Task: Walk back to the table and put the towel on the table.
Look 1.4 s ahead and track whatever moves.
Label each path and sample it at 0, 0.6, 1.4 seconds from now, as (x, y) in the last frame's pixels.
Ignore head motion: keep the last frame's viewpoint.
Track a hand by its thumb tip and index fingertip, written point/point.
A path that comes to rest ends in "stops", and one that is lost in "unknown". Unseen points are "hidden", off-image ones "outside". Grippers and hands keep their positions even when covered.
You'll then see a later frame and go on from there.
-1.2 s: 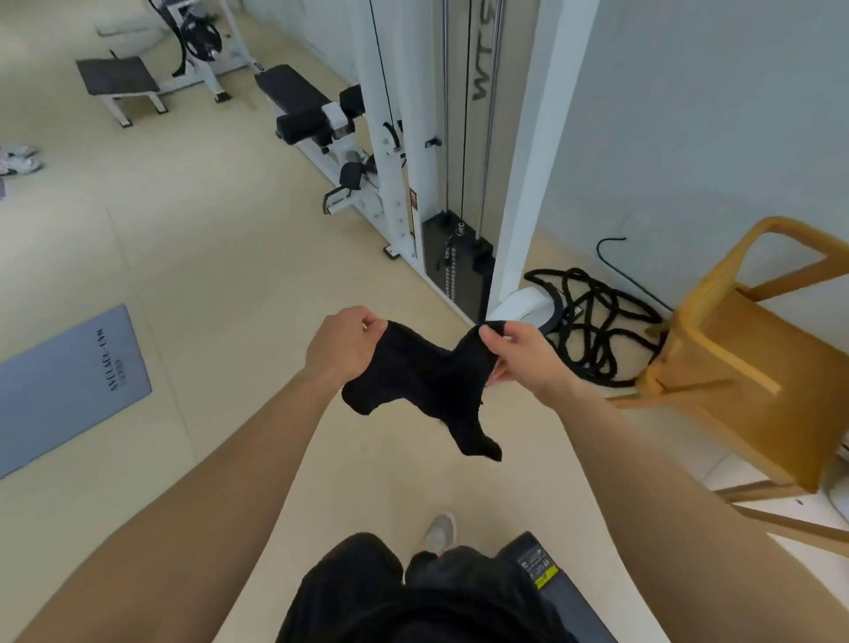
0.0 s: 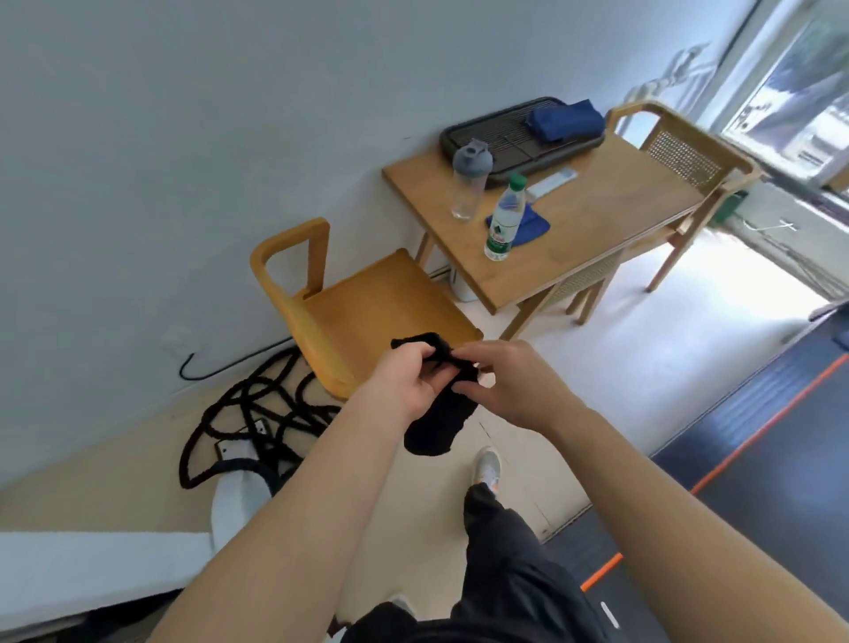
small black towel: (440, 404) (592, 255) (639, 133)
left hand: (437, 352)/(443, 349) (548, 256)/(546, 254) (612, 132)/(622, 130)
right hand: (458, 381)/(444, 361) (600, 217)/(598, 220) (669, 140)/(666, 143)

